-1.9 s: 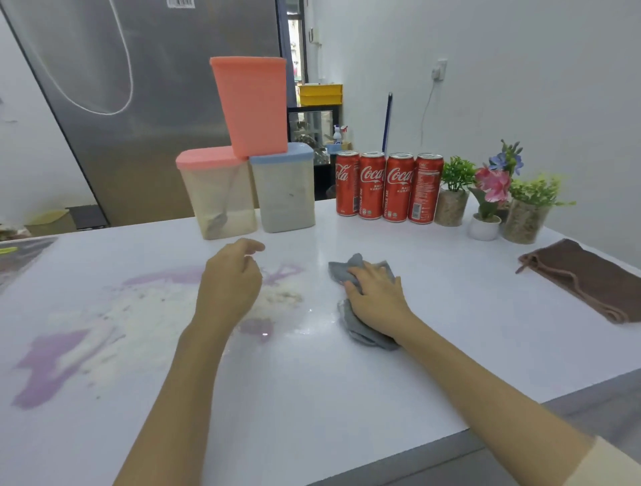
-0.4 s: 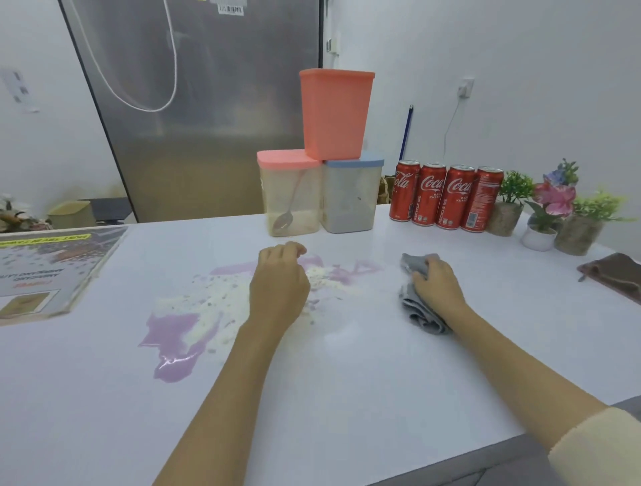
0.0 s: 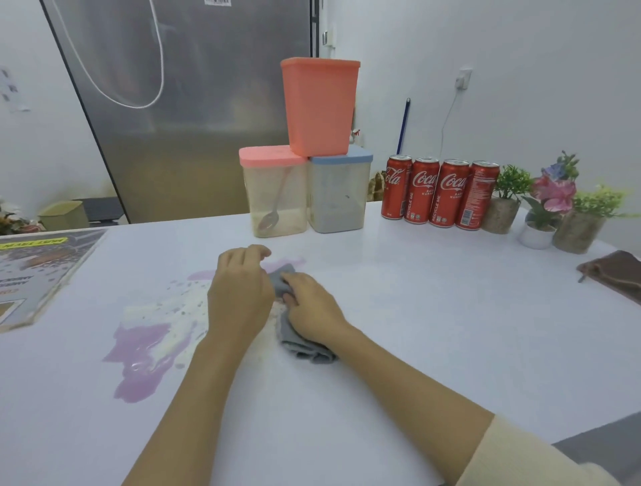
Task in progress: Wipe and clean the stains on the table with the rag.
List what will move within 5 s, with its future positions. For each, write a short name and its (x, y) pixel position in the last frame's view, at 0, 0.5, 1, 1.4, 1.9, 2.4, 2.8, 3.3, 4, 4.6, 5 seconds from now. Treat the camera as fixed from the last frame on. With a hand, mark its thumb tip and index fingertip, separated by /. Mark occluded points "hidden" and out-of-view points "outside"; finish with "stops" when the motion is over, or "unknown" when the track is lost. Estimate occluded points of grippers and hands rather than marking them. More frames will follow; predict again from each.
gray cleaning rag: (298, 316) (304, 310) (368, 314) (354, 301) (336, 321) (398, 301) (324, 308) (374, 271) (405, 290) (346, 338) (263, 410)
left hand: (250, 270)/(262, 254) (246, 281)/(260, 266) (285, 271)/(300, 252) (288, 273)/(298, 269) (295, 275)/(302, 272) (279, 281)/(293, 269) (266, 268)/(274, 260) (254, 276)/(263, 259) (246, 270)/(252, 240) (207, 296)/(224, 267) (197, 323)/(217, 294)
right hand: (290, 293)/(284, 278) (303, 284)/(287, 276) (364, 290)/(348, 280) (359, 280)/(357, 293) (335, 296)/(317, 289) (395, 280)/(405, 268) (319, 283)/(311, 266) (368, 249)/(377, 239) (399, 270)/(386, 259) (349, 302)/(333, 290) (238, 366)/(289, 332)

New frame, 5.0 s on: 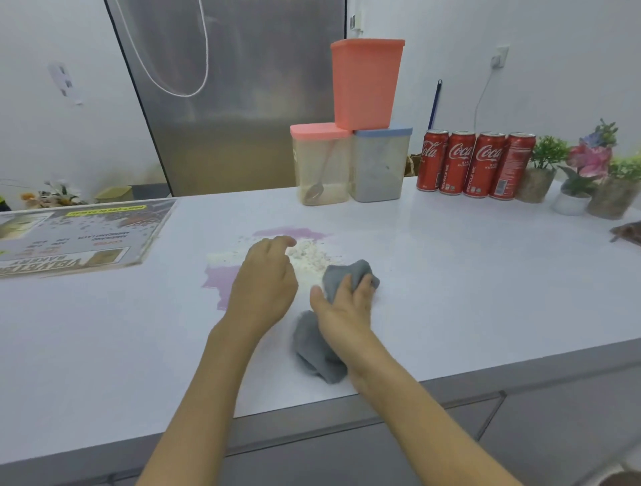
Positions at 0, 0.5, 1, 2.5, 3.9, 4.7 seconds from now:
gray cleaning rag: (332, 321) (328, 300) (322, 333) (321, 283) (234, 313) (180, 295)
left hand: (279, 254)/(291, 235) (324, 321)/(326, 290) (305, 348)/(335, 333) (298, 285)/(319, 277) (178, 298)/(210, 292) (148, 273)/(146, 255)
right hand: (315, 283)/(348, 267) (347, 297)/(330, 272) (339, 345)/(327, 321) (331, 280)/(318, 261) (246, 327)/(231, 302) (270, 223)/(265, 226)

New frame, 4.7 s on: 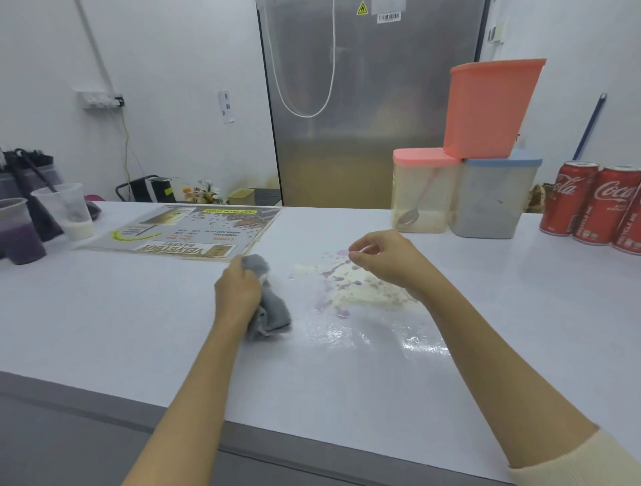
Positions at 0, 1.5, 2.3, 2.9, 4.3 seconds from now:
gray cleaning rag: (262, 298) (317, 289) (267, 314) (285, 294) (328, 279)
left hand: (242, 274)/(244, 257) (307, 275)/(323, 256) (259, 297)/(268, 269) (277, 274)/(272, 248) (336, 266)/(358, 251)
right hand: (351, 249)/(346, 250) (367, 260)/(360, 262) (356, 260)/(348, 261) (356, 256)/(343, 253) (359, 229)/(352, 228)

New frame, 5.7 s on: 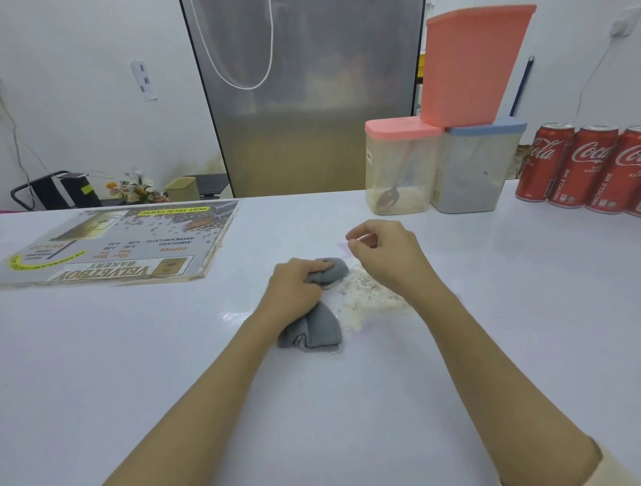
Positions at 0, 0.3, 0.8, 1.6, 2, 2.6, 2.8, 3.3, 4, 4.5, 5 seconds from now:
gray cleaning rag: (314, 307) (331, 306) (282, 281) (267, 275) (344, 255) (349, 252) (376, 256) (323, 255) (315, 280) (331, 271) (320, 246)
left hand: (307, 281)/(329, 258) (321, 283)/(347, 261) (274, 262)/(283, 245) (259, 249)/(258, 237) (360, 232)/(369, 222) (366, 228)/(377, 219) (401, 238)/(417, 230) (346, 218)/(357, 207) (288, 260)/(280, 274) (343, 244)/(335, 238) (307, 209)/(311, 217)
right hand: (355, 235)/(345, 235) (351, 240)/(342, 240) (373, 236)/(351, 233) (399, 240)/(371, 230) (435, 224)/(407, 212) (458, 218)/(432, 208) (454, 219)/(428, 209) (405, 224)/(385, 221) (317, 282)/(325, 288) (338, 234)/(338, 235) (314, 255)/(323, 251)

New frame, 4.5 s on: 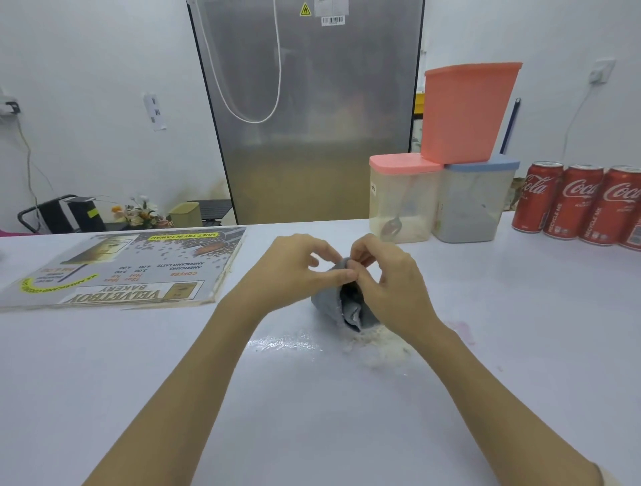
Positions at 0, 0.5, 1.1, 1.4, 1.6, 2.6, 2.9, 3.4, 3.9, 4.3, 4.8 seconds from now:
gray cleaning rag: (344, 298) (332, 273) (323, 273) (324, 288) (321, 266) (301, 219) (319, 236) (314, 228) (306, 262) (316, 332) (317, 331)
left hand: (355, 272)/(347, 266) (320, 239)/(324, 246) (289, 236)/(297, 234) (316, 273)/(323, 272) (299, 223)/(293, 243) (231, 127)/(238, 127) (229, 143)/(241, 145) (227, 143)/(233, 138) (232, 158)/(237, 154) (251, 273)/(246, 264) (313, 278)/(307, 284)
right hand: (350, 263)/(351, 263) (328, 282)/(336, 278) (330, 292)/(344, 292) (340, 270)/(343, 266) (348, 270)/(341, 264) (383, 251)/(372, 244) (401, 235)/(394, 240) (373, 220)/(365, 214) (360, 261)/(356, 252) (324, 349)/(331, 361) (348, 348)/(342, 340)

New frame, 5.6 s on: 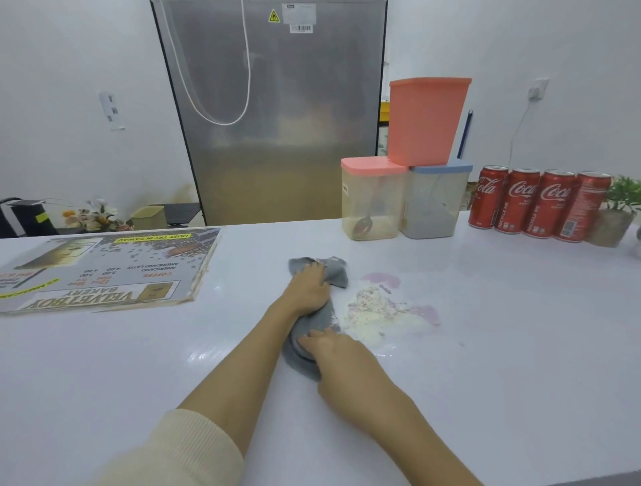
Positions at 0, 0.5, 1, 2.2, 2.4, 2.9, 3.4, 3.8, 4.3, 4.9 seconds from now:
gray cleaning rag: (312, 317) (265, 317) (291, 313) (327, 317) (339, 303) (341, 312) (372, 324) (381, 321) (421, 322) (429, 322)
left hand: (323, 279)/(326, 270) (276, 270)/(264, 266) (302, 267)/(303, 258) (342, 270)/(341, 277) (352, 265)/(356, 266) (369, 273)/(377, 262) (370, 272)/(376, 273) (373, 276)/(372, 274) (384, 274)/(375, 266) (401, 270)/(368, 263)
right hand: (328, 359)/(304, 352) (266, 359)/(254, 332) (271, 355)/(272, 341) (297, 439)/(318, 397) (316, 438)/(330, 389) (343, 352)/(336, 346) (402, 351)/(382, 335) (407, 343)/(397, 328) (464, 355)/(454, 340) (467, 341)/(490, 374)

